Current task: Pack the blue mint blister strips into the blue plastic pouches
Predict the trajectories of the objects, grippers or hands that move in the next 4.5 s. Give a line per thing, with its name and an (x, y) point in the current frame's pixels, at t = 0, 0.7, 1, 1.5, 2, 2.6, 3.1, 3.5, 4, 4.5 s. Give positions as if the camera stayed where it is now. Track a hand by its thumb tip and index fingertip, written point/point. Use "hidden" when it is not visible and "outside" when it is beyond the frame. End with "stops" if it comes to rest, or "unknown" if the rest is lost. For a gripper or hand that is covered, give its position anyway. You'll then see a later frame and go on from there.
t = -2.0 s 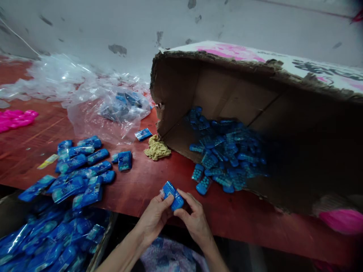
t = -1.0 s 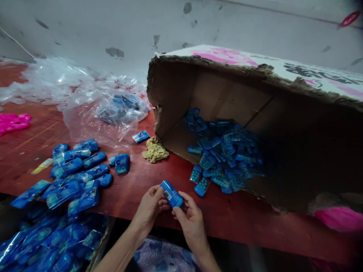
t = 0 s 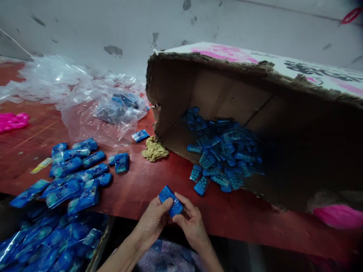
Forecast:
blue pouch with mint pack inside: (171, 202) (169, 202) (168, 198) (167, 195) (168, 196) (168, 198) (170, 203) (169, 199) (169, 199) (167, 195)
left hand: (173, 198)/(174, 203) (163, 187)/(161, 196) (160, 187)/(158, 195) (168, 188)/(167, 194) (166, 190)/(173, 187) (167, 193)/(172, 193) (171, 199)/(173, 204) (170, 194)/(173, 204) (172, 196)/(176, 204) (166, 189)/(174, 195)
right hand: (172, 217)/(173, 195) (169, 213)/(171, 193) (170, 209)/(172, 193) (172, 211)/(173, 194) (170, 212)/(175, 191) (169, 219)/(174, 187) (170, 225)/(172, 194) (172, 213)/(173, 194) (174, 206)/(173, 193) (176, 198)/(172, 190)

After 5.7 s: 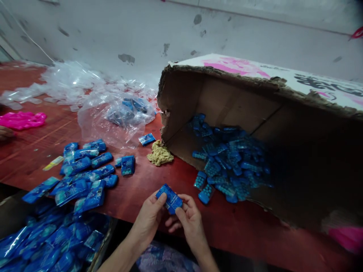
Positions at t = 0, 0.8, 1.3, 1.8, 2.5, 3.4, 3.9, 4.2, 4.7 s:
left hand: (168, 193)/(170, 199) (168, 197)/(170, 201) (169, 197)/(169, 206) (171, 200)/(170, 205) (161, 194)/(160, 203) (168, 199)/(175, 200) (171, 201)/(178, 204) (172, 200)/(176, 204) (171, 200)/(174, 201)
right hand: (176, 206)/(177, 199) (174, 207)/(172, 196) (180, 207)/(175, 206) (178, 214)/(177, 211) (172, 217)/(177, 200) (169, 226)/(182, 196) (171, 225)/(180, 192) (175, 218)/(181, 194) (175, 213)/(181, 198)

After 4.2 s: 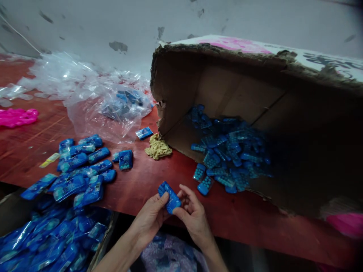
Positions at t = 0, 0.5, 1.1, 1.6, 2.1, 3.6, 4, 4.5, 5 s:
left hand: (170, 193)/(174, 197) (169, 193)/(172, 194) (157, 185)/(156, 194) (168, 190)/(168, 194) (164, 188)/(169, 186) (171, 194)/(172, 200) (166, 189)/(174, 194) (167, 186)/(172, 199) (165, 184)/(167, 193)
right hand: (174, 210)/(179, 187) (173, 206)/(179, 190) (170, 208)/(176, 190) (171, 212)/(174, 194) (169, 210)/(179, 189) (172, 211)/(172, 193) (173, 205)/(172, 190) (175, 201)/(176, 196) (179, 199)/(174, 195)

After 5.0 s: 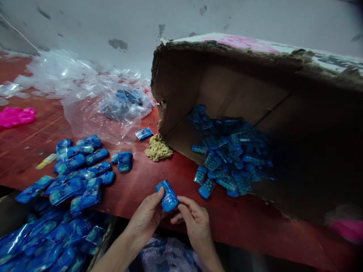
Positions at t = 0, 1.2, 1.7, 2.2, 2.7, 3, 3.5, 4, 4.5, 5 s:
blue pouch with mint pack inside: (167, 196) (165, 191) (171, 190) (172, 189) (169, 189) (171, 189) (173, 190) (167, 196) (160, 195) (152, 194)
left hand: (166, 188)/(168, 197) (163, 185)/(171, 193) (169, 199)/(172, 196) (168, 200)/(170, 205) (168, 202)/(170, 208) (168, 200)/(170, 205) (165, 192)/(166, 190) (167, 187)/(168, 196) (161, 188)/(160, 191) (153, 186)/(152, 188)
right hand: (180, 204)/(175, 199) (167, 205)/(169, 189) (173, 202)/(171, 187) (176, 202)/(172, 187) (175, 202)/(170, 188) (175, 201)/(172, 190) (175, 200)/(173, 191) (174, 202)/(170, 197) (174, 199)/(169, 203) (166, 200)/(158, 201)

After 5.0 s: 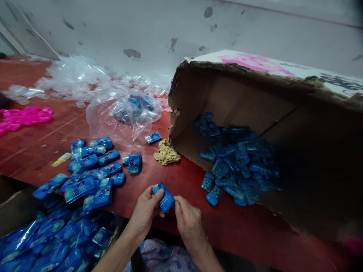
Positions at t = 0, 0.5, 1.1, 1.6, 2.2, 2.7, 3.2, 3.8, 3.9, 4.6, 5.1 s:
blue pouch with mint pack inside: (163, 197) (127, 181) hidden hidden hidden hidden hidden hidden hidden hidden (123, 175)
filled blue pouch: (135, 164) (135, 164) (130, 157) (131, 159) (130, 159) (125, 161) stops
left hand: (165, 189)/(163, 191) (128, 175)/(122, 168) (140, 167)/(141, 158) (137, 169)/(142, 160) (136, 169)/(142, 160) (129, 171)/(135, 163) (130, 171)/(135, 163) (129, 171)/(135, 163) (129, 171)/(135, 163) (133, 170)/(132, 160) (152, 164)/(154, 164)
right hand: (178, 204)/(169, 205) (152, 193)/(149, 190) (150, 137)/(150, 134) (153, 137)/(154, 133) unknown

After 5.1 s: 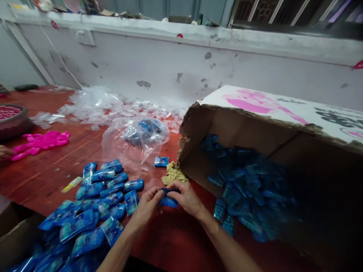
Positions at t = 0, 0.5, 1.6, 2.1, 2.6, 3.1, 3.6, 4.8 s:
flat blue plastic pouch: (168, 198) (176, 208) (186, 210) (192, 217) (191, 203) (191, 203) (194, 206) (193, 208)
left hand: (163, 191)/(164, 191) (178, 210)/(177, 210) (192, 212)/(187, 212) (192, 207)/(189, 211) (190, 200)/(187, 196) (189, 205)/(190, 195) (190, 208)/(189, 195) (194, 222)/(189, 213)
right hand: (169, 189)/(165, 190) (178, 212)/(173, 213) (190, 212)/(184, 211) (196, 208)/(190, 209) (197, 198)/(194, 197) (196, 206)/(195, 200) (199, 219)/(195, 212) (202, 222)/(196, 219)

